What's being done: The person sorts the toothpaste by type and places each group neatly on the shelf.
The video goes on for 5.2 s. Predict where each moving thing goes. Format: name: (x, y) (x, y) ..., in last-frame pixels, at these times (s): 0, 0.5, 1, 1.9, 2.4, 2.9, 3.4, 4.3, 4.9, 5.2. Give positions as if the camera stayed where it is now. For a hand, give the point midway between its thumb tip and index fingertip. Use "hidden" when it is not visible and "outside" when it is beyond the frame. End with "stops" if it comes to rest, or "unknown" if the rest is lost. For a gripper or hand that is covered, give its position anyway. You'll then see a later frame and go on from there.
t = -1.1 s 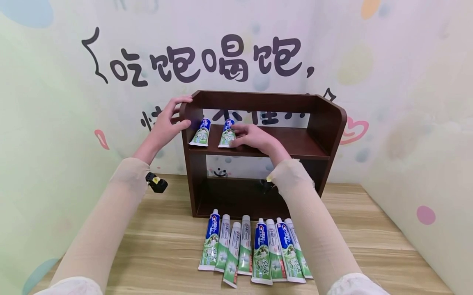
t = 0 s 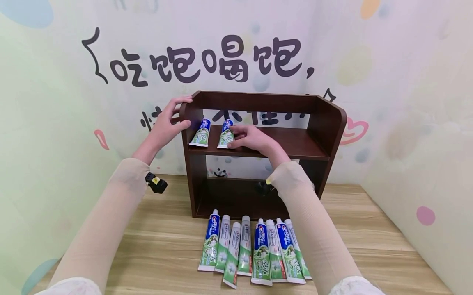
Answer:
right hand: (227, 135) (227, 135) (227, 135) (227, 135) (227, 134) (232, 127) (246, 127) (265, 171) (275, 193) (280, 203)

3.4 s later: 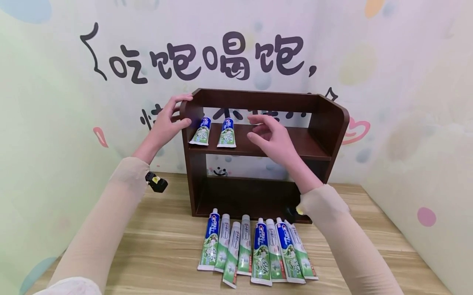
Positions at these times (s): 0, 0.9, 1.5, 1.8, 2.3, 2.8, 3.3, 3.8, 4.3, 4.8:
slim white and green toothpaste tube: (300, 249) (300, 249) (300, 249) (300, 249) (300, 249) (300, 249) (308, 251) stops
right hand: (248, 126) (266, 171) (276, 193) (280, 203) (282, 216) (281, 226) (282, 237) stops

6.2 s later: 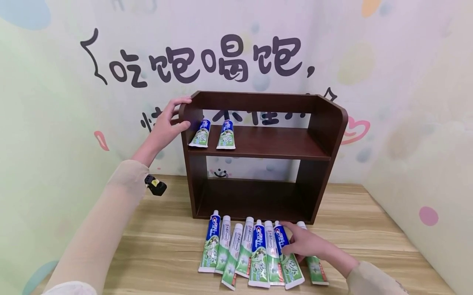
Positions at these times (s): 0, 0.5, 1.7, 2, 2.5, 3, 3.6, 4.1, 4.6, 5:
blue and green toothpaste tube: (286, 256) (286, 256) (284, 232) (282, 226) (279, 210) (274, 191) (268, 165) (265, 147) (262, 129) (258, 130)
right hand: (280, 237) (279, 236) (277, 211) (275, 205) (275, 190) (270, 171) (265, 147) (262, 132) (261, 118) (255, 122)

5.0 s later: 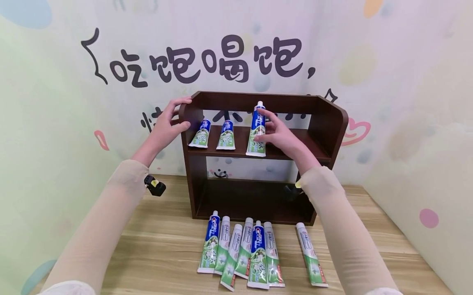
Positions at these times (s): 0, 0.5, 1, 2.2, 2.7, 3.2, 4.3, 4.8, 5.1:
right hand: (255, 122) (253, 127) (253, 130) (254, 133) (254, 133) (254, 133) (254, 153) (252, 186) (250, 204)

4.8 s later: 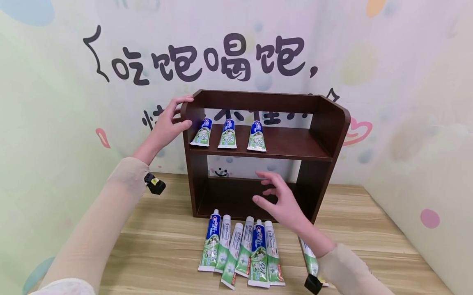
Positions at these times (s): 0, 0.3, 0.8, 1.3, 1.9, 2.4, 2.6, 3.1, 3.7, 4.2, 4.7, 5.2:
blue and green toothpaste tube: (259, 253) (259, 253) (259, 253) (259, 253) (259, 253) (259, 252) (258, 252) (257, 252) (256, 251) (256, 251) (258, 248) (266, 233)
right hand: (254, 185) (251, 203) (254, 222) (259, 236) (257, 243) (257, 242) (255, 241) (251, 239) (252, 238) (254, 240) (256, 236) (263, 219)

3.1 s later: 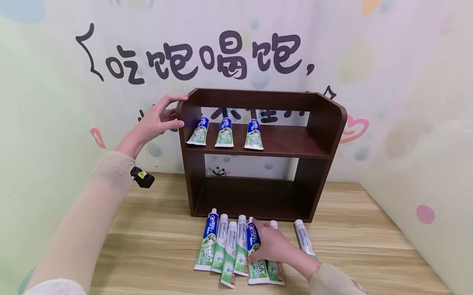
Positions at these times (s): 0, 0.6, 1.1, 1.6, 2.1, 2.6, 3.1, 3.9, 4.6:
blue and green toothpaste tube: (255, 251) (254, 250) (254, 250) (256, 247) (263, 232) (273, 212) (278, 177) (280, 131) (282, 125)
right hand: (249, 238) (250, 237) (252, 239) (254, 235) (261, 218) (272, 198) (278, 166) (283, 121) (281, 118)

